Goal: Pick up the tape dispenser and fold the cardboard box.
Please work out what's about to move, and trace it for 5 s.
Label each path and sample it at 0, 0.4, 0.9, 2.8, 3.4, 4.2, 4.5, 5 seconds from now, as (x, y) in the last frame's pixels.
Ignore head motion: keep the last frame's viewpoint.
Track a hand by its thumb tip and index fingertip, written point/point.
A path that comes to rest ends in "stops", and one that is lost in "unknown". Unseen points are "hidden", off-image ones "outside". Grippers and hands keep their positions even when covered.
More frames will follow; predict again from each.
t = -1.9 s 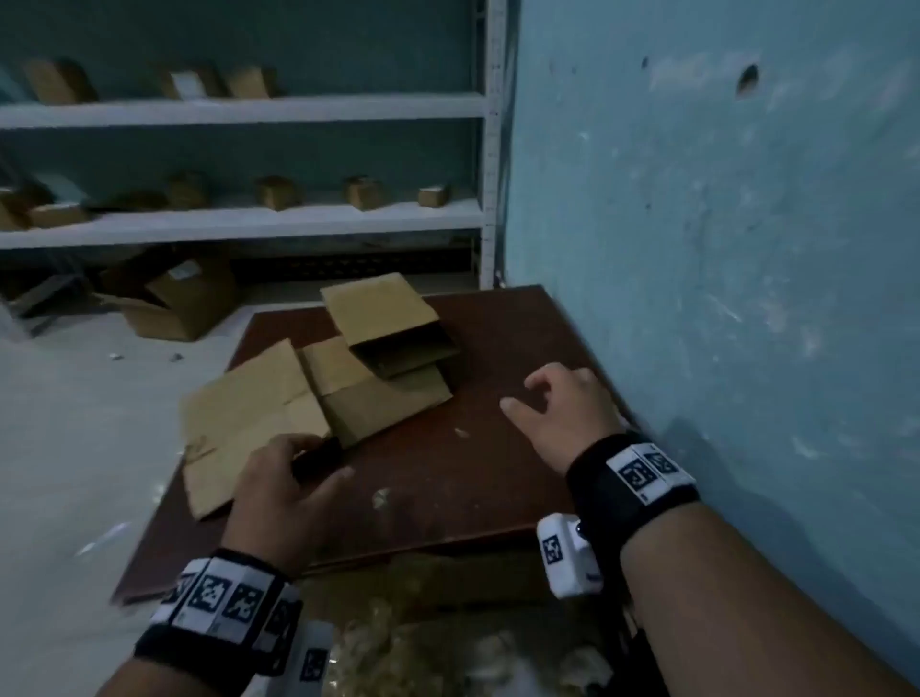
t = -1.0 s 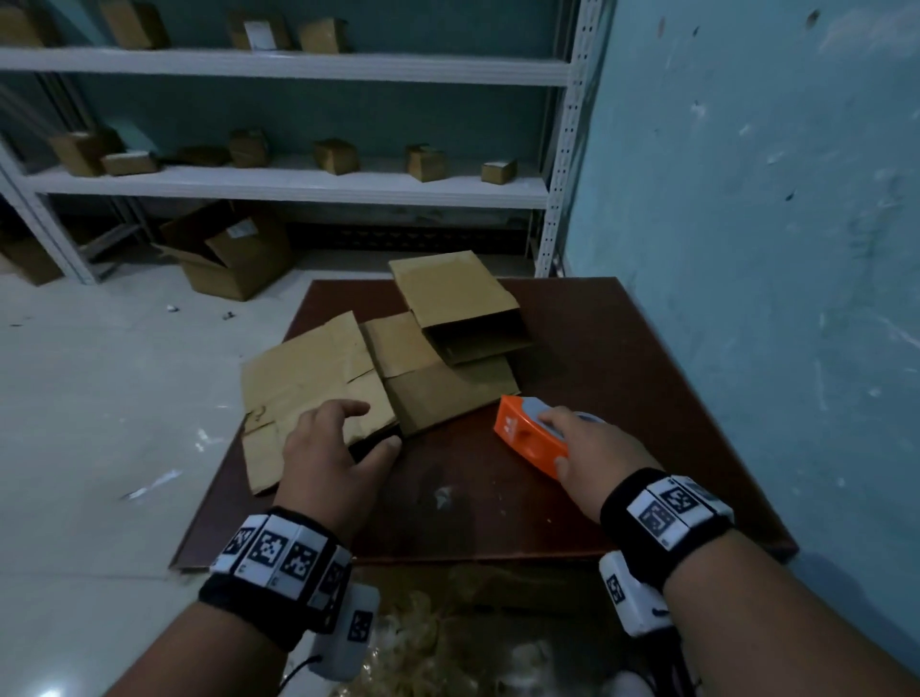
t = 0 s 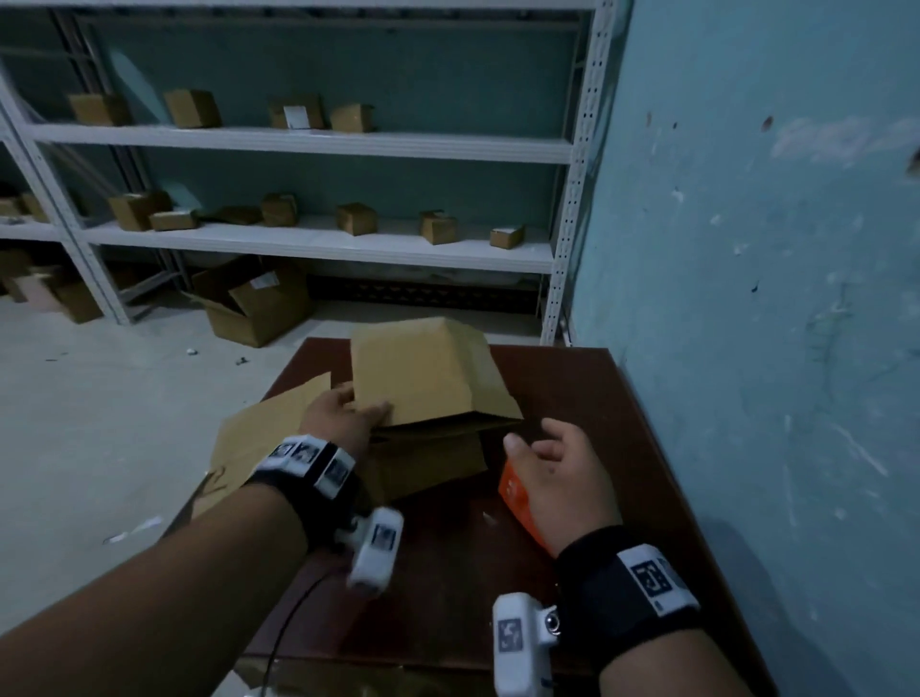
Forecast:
small brown cardboard box: (428, 377) (424, 494) (359, 513) (399, 520) (394, 530) (394, 537) (398, 539) (406, 547)
left hand: (382, 407)/(369, 401) (350, 533)/(340, 489) (342, 573)/(289, 418) (330, 505)/(326, 452) (332, 514)/(350, 445) (338, 512)/(368, 471) (345, 520)/(374, 463) (364, 554)/(389, 472)
right hand: (512, 428)/(544, 411) (487, 431)/(488, 431) (386, 512)/(404, 475) (483, 459)/(465, 451) (449, 469)/(450, 458) (444, 482)/(443, 445) (434, 490)/(438, 444) (436, 513)/(439, 469)

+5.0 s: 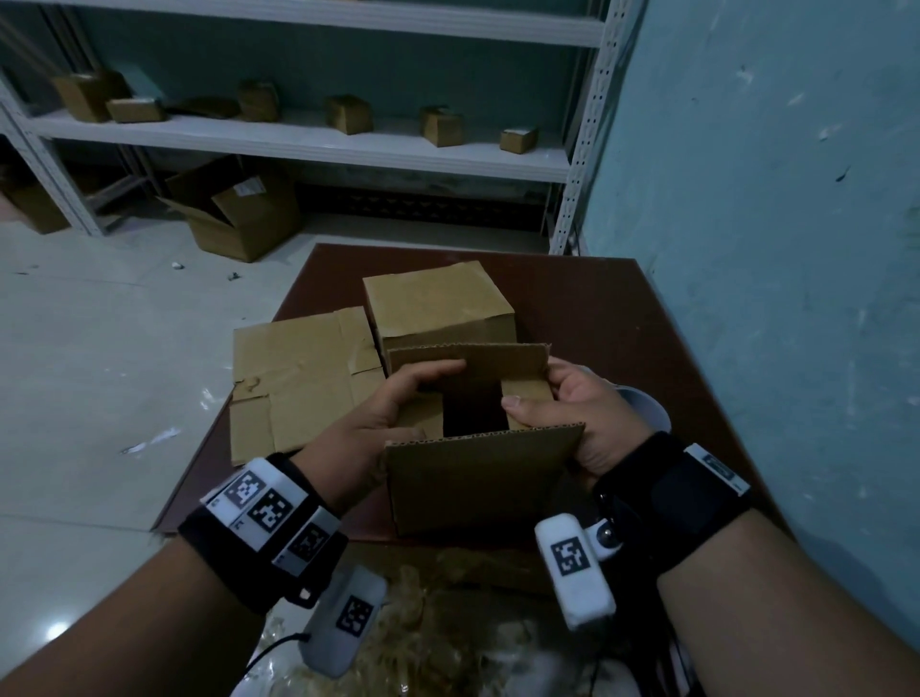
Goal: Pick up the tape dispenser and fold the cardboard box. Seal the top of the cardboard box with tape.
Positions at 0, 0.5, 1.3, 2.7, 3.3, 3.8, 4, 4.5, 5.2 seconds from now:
orange tape dispenser: (644, 408) (644, 408) (586, 397) (413, 379) (414, 380) (451, 387) (524, 386) (608, 438) (604, 423)
small brown cardboard box: (474, 438) (474, 437) (471, 441) (441, 459) (445, 467) (470, 471) (464, 453) (465, 446) (482, 432)
left hand: (440, 443)/(464, 363) (420, 380)/(391, 349) (433, 385)/(410, 398) (376, 402)/(386, 409) (427, 429)/(423, 391) (421, 414)/(425, 367) (420, 415)/(412, 353) (419, 415)/(407, 355) (516, 471)/(494, 361)
right hand: (506, 406)/(501, 366) (520, 379)/(504, 359) (580, 414)/(608, 383) (366, 329)/(406, 353) (368, 332)/(412, 348) (418, 330)/(458, 352) (488, 326)/(520, 352) (570, 381)/(592, 405) (578, 370)/(594, 390)

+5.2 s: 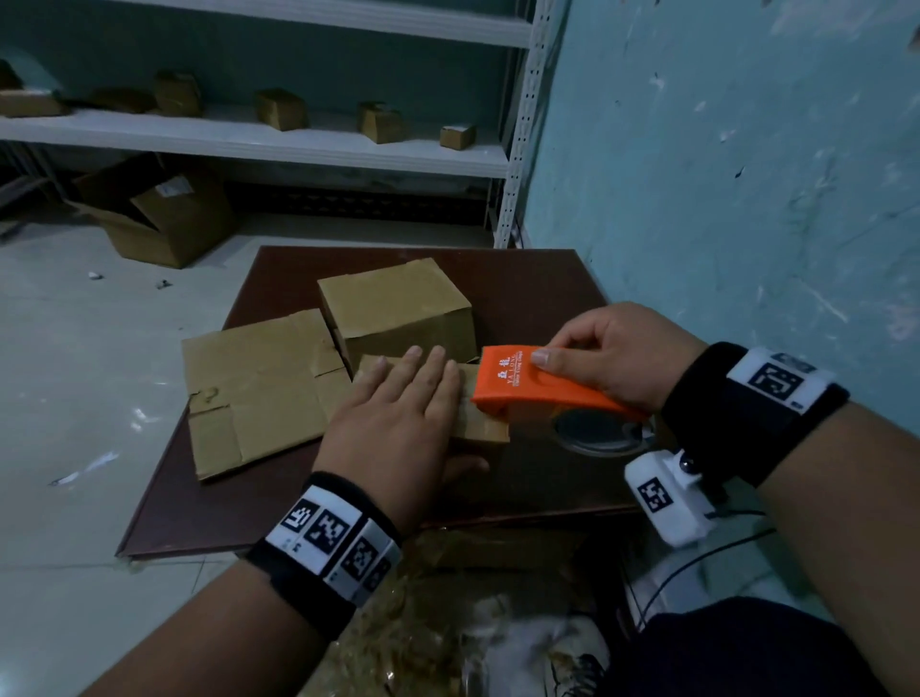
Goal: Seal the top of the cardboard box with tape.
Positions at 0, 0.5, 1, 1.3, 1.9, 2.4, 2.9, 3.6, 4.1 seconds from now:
orange tape dispenser: (561, 397) (560, 387) (569, 408) (552, 357) (594, 420) stops
small brown cardboard box: (453, 417) (457, 413) (451, 409) (459, 409) (438, 421) (438, 419) (442, 423) (437, 429) (476, 413)
left hand: (487, 449)/(458, 351) (486, 446)/(457, 353) (480, 434)/(448, 349) (487, 436)/(447, 347) (393, 368)/(365, 314) (391, 371)/(361, 338) (428, 363)/(386, 359) (375, 351)/(381, 401) (460, 435)/(457, 391)
right hand: (535, 352)/(550, 369) (532, 366)/(572, 369) (534, 361)/(554, 358) (551, 348)/(566, 342) (564, 333)/(532, 380) (503, 351)/(472, 403) (464, 358)/(474, 346) (495, 352)/(479, 350) (541, 323)/(538, 341)

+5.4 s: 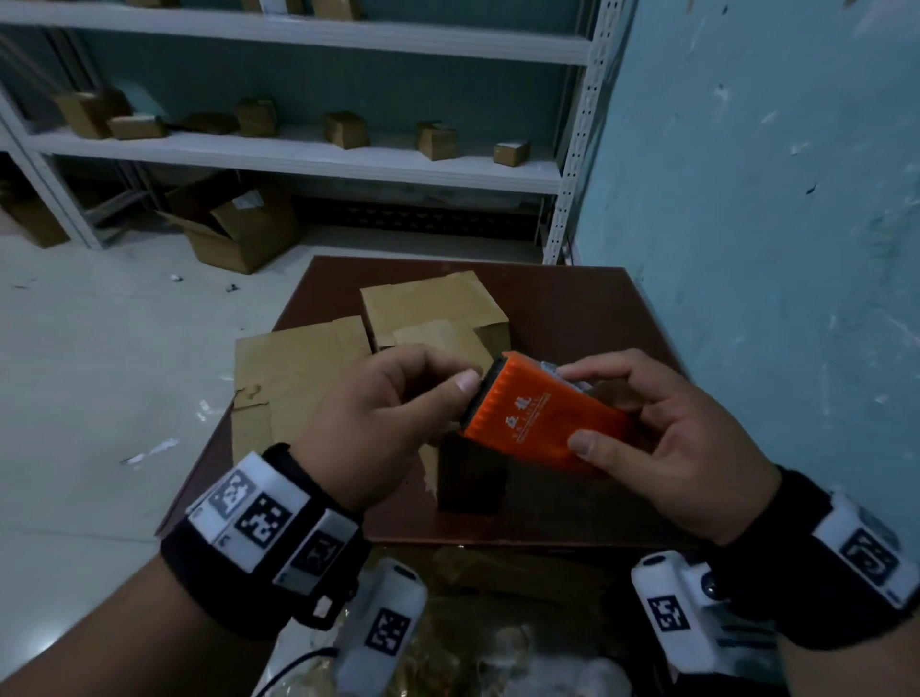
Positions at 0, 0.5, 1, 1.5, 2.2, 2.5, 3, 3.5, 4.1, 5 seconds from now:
orange tape dispenser: (553, 417) (547, 438) (606, 421) (582, 391) (604, 397) (599, 390) (622, 345) (562, 418) (595, 422) (595, 422)
small brown cardboard box: (448, 395) (448, 395) (448, 395) (448, 395) (471, 380) (467, 381) (455, 388) (455, 387) (465, 390) (439, 394)
left hand: (471, 375)/(471, 383) (466, 414)/(460, 421) (422, 449)/(409, 444) (421, 403)/(390, 411) (481, 424)/(476, 386) (482, 422)/(476, 387) (472, 427)/(468, 392) (462, 406)/(472, 383) (470, 404)/(478, 381) (430, 445)/(403, 426)
right hand: (575, 446)/(565, 382) (540, 482)/(525, 386) (600, 426)/(589, 361) (567, 402)/(583, 346) (580, 394)/(589, 350) (579, 387)/(590, 348) (590, 341)/(622, 325) (547, 380)/(567, 376) (524, 383)/(503, 391) (494, 371)/(479, 347)

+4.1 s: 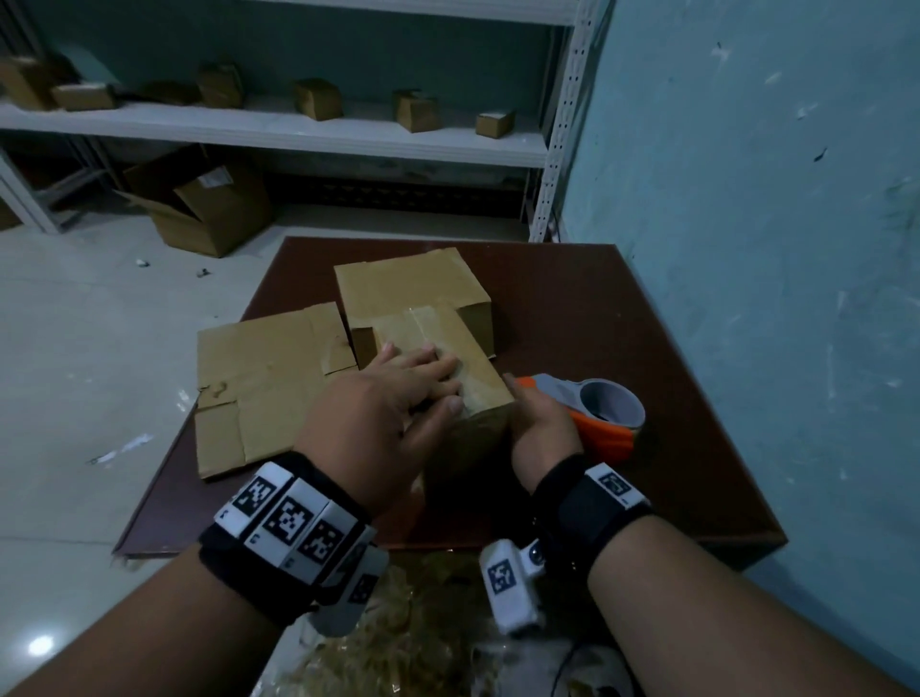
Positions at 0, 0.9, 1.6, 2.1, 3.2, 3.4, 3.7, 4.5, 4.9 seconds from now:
orange tape dispenser: (591, 412) (591, 412) (591, 412) (591, 412) (591, 412) (591, 412) (553, 401) (577, 365) (542, 393)
small brown cardboard box: (448, 385) (417, 392) (418, 394) (416, 395) (421, 393) (423, 393) (441, 405) stops
left hand: (455, 400)/(463, 374) (411, 448)/(382, 426) (442, 448)/(410, 450) (451, 454)/(415, 458) (383, 412)/(417, 376) (402, 418)/(411, 388) (411, 434)/(444, 383) (490, 399)/(476, 326) (458, 412)/(464, 394)
right hand: (513, 373)/(491, 382) (481, 363)/(463, 336) (481, 361)/(465, 332) (483, 361)/(466, 329) (488, 378)/(501, 384) (517, 371)/(529, 381) (544, 420)/(567, 370) (585, 398)/(574, 291) (558, 428)/(533, 320)

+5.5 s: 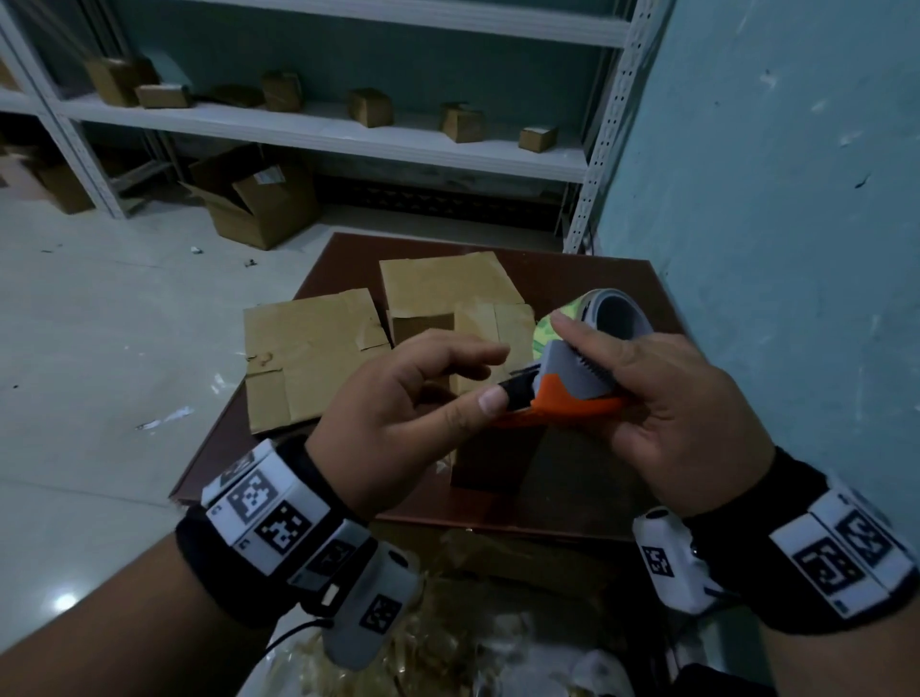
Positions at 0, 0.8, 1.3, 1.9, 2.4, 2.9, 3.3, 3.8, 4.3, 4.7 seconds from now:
orange tape dispenser: (578, 365) (556, 377) (540, 386) (537, 387) (552, 412) (617, 408) (651, 410) (634, 403) (650, 402) (614, 390)
small brown cardboard box: (492, 377) (492, 377) (492, 377) (492, 377) (492, 377) (492, 377) (492, 377) (492, 377) (537, 362) (529, 360)
left hand: (488, 392)/(499, 350) (473, 387)/(479, 386) (473, 394)/(482, 399) (480, 380)/(463, 363) (479, 394)/(476, 388) (465, 388)/(461, 397) (439, 407)/(424, 409) (445, 364)/(408, 360) (518, 395)/(528, 382) (515, 398)/(521, 390)
right hand: (577, 409)/(568, 320) (554, 435)/(561, 351) (553, 435)/(560, 351) (550, 435)/(547, 326) (567, 452)/(549, 340) (620, 436)/(600, 349) (642, 428)/(634, 354) (617, 418)/(619, 357) (634, 413)/(632, 354) (599, 394)/(625, 373)

